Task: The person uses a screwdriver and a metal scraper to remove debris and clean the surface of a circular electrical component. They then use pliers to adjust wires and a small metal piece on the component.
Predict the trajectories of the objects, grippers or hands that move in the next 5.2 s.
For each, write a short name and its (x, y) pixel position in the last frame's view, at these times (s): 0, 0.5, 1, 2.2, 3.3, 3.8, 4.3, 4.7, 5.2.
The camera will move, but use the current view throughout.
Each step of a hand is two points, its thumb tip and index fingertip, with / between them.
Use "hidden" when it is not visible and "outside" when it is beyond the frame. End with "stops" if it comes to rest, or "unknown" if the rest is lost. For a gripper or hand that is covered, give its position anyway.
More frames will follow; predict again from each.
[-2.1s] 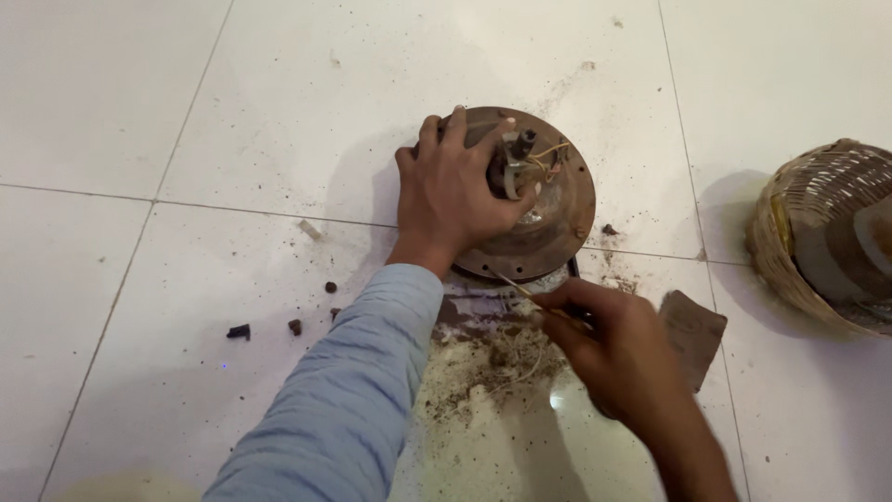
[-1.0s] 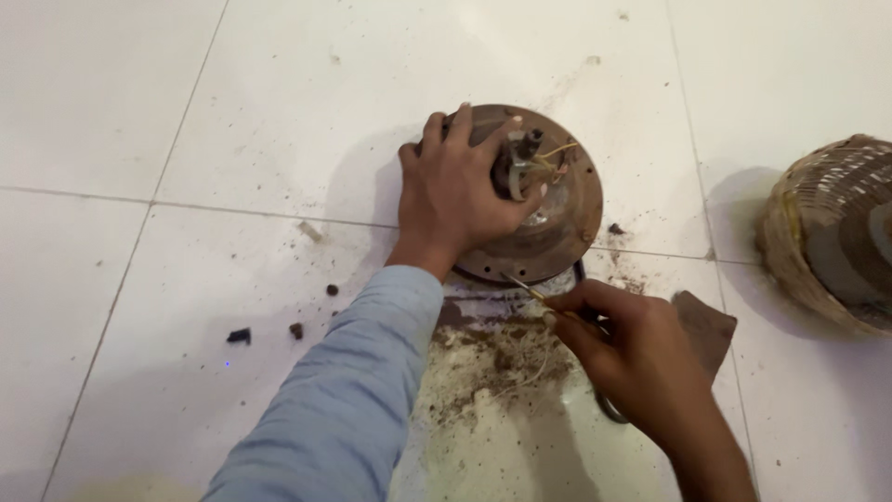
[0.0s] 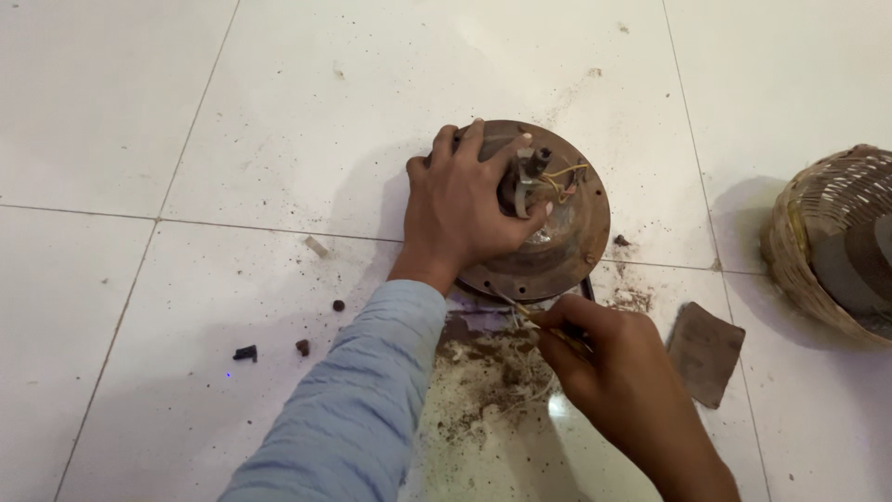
yellow-handled screwdriver: (537, 322) (534, 323) (562, 323) (650, 330) stops
brown piece of sandpaper: (704, 354) (704, 354) (704, 354) (711, 320) (551, 289) (503, 303) (547, 287) (491, 307) (497, 307)
left hand: (540, 213)/(519, 138) (546, 212)/(521, 136) (549, 213)/(521, 140) (461, 234)/(451, 222) (468, 248)/(449, 227) stops
right hand: (532, 334)/(536, 326) (536, 339)/(542, 329) (562, 341)/(566, 327) (691, 331)/(709, 302) (550, 336)/(551, 279) (531, 347)/(519, 287) (547, 333)/(539, 281) (533, 334)/(512, 283) (526, 357)/(503, 305)

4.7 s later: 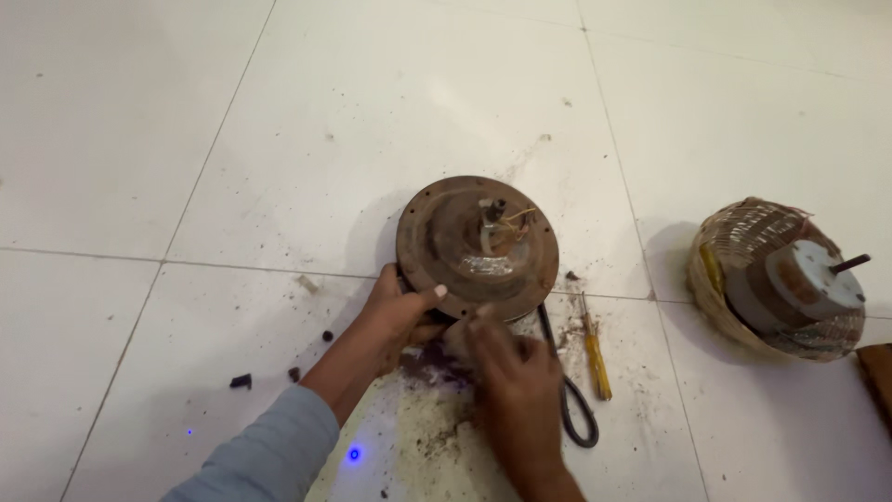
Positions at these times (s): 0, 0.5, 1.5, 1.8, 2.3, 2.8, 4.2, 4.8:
brown piece of sandpaper: (464, 339) (469, 339) (544, 326) (518, 336) (524, 338) (549, 321) (522, 326) (541, 302)
left hand: (443, 287)/(421, 270) (441, 287)/(420, 268) (391, 222)/(373, 235) (525, 245)/(499, 166) (505, 222)/(497, 217) (505, 213)/(494, 210) (497, 304)/(472, 202) (484, 313)/(468, 198)
right hand: (503, 365)/(482, 317) (498, 387)/(475, 338) (538, 333)/(549, 309) (494, 345)/(540, 309) (505, 348)/(532, 321) (530, 318)/(536, 310) (516, 319)/(522, 312) (533, 315)/(539, 330)

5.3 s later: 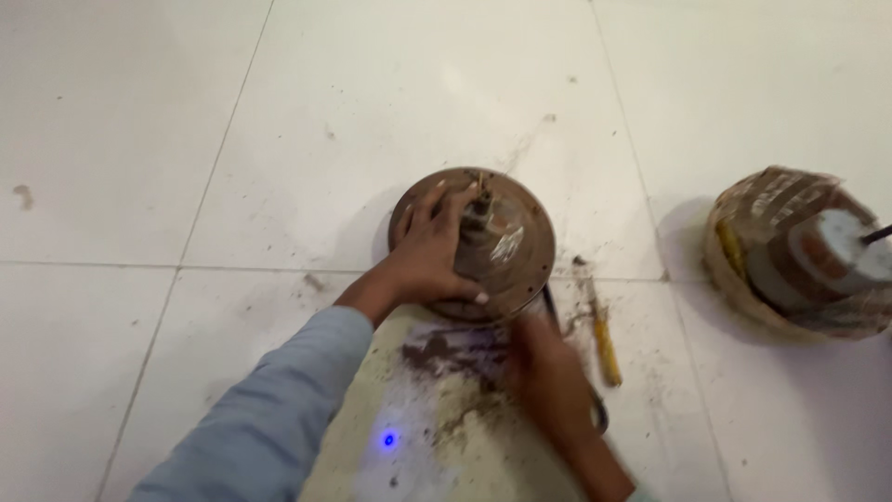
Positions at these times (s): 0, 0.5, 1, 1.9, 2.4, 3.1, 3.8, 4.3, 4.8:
round rusty fan motor housing: (471, 245) (473, 244) (473, 246) (477, 246) (479, 247) (477, 247) (477, 252) (472, 272) (475, 271)
brown piece of sandpaper: (521, 335) (510, 322) (525, 305) (537, 298) (537, 304) (498, 360) (629, 347) hidden hidden
left hand: (483, 303)/(474, 192) (488, 304)/(474, 190) (485, 307)/(475, 197) (494, 298)/(483, 193) (495, 298)/(481, 195) (493, 297)/(481, 195) (451, 278)/(404, 221) (423, 286)/(405, 263) (414, 280)/(414, 288)
right hand: (518, 334)/(518, 320) (507, 326)/(513, 317) (517, 313)/(513, 304) (541, 313)/(534, 293) (545, 322)/(534, 301) (552, 325)/(551, 319) (606, 345)/(647, 324) (617, 318)/(651, 300) unknown

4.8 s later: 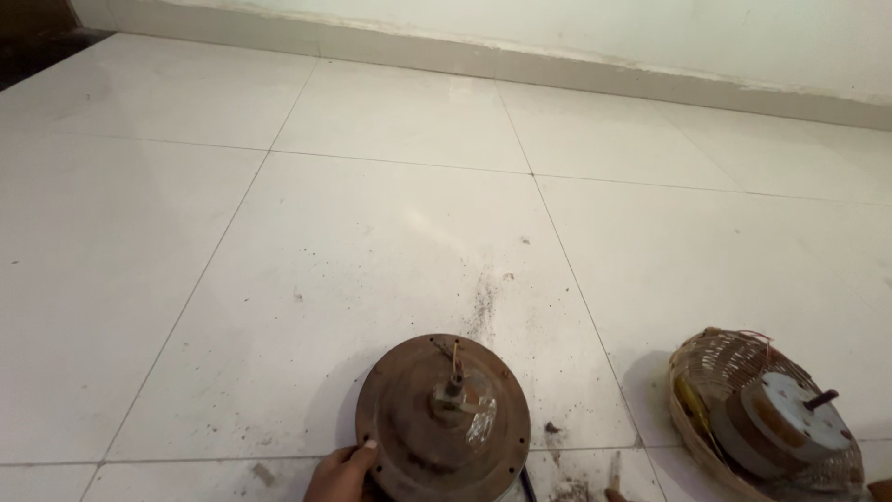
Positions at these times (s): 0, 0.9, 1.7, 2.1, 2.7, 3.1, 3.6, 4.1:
black metal rod with loop handle: (528, 487) outside outside outside outside outside outside outside
left hand: (377, 433)/(377, 441) (457, 362)/(424, 333) (475, 424)/(480, 406) (474, 442)/(474, 364) (483, 412)/(460, 363) (488, 406)/(458, 358) (482, 400)/(454, 356) (474, 401)/(450, 350)

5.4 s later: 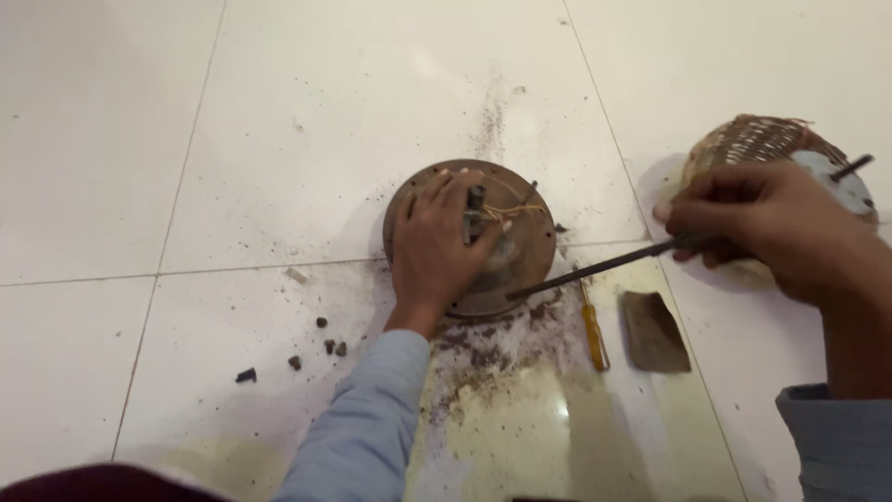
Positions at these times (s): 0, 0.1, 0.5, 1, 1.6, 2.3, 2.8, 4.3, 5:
black metal rod with loop handle: (655, 250) (638, 224) (567, 260) (692, 266) (678, 252) (667, 244) (638, 250) (644, 255) (648, 239)
left hand: (504, 221)/(477, 176) (503, 224)/(476, 179) (503, 230)/(475, 185) (502, 251)/(487, 193) (501, 248)/(486, 192) (500, 245)/(483, 189) stops
right hand: (662, 218)/(665, 224) (652, 186)/(651, 186) (640, 182)/(637, 184) (825, 184)/(811, 218) (789, 143)/(777, 186) (771, 149)/(754, 181) (793, 165)/(684, 217) (796, 171)/(692, 235) (784, 194)/(674, 248)

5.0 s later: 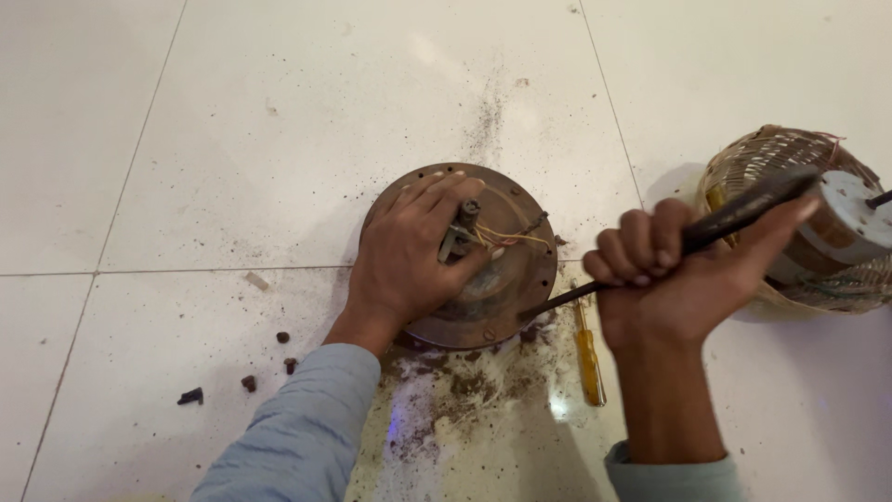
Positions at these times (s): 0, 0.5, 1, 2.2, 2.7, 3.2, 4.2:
black metal rod with loop handle: (655, 258) (666, 260) (633, 262) (632, 259) (670, 279) (675, 275) (662, 281)
left hand: (489, 251)/(477, 183) (490, 250)/(477, 182) (488, 248)/(474, 181) (490, 244)/(476, 181) (494, 232)/(468, 174) (486, 227)/(455, 168) (490, 228)/(458, 169)
right hand: (813, 219)/(683, 270) (800, 220)/(683, 272) (776, 220)/(665, 271) (790, 210)/(644, 209) (852, 212)/(750, 268) (863, 221)/(762, 272) (842, 222)/(748, 277)

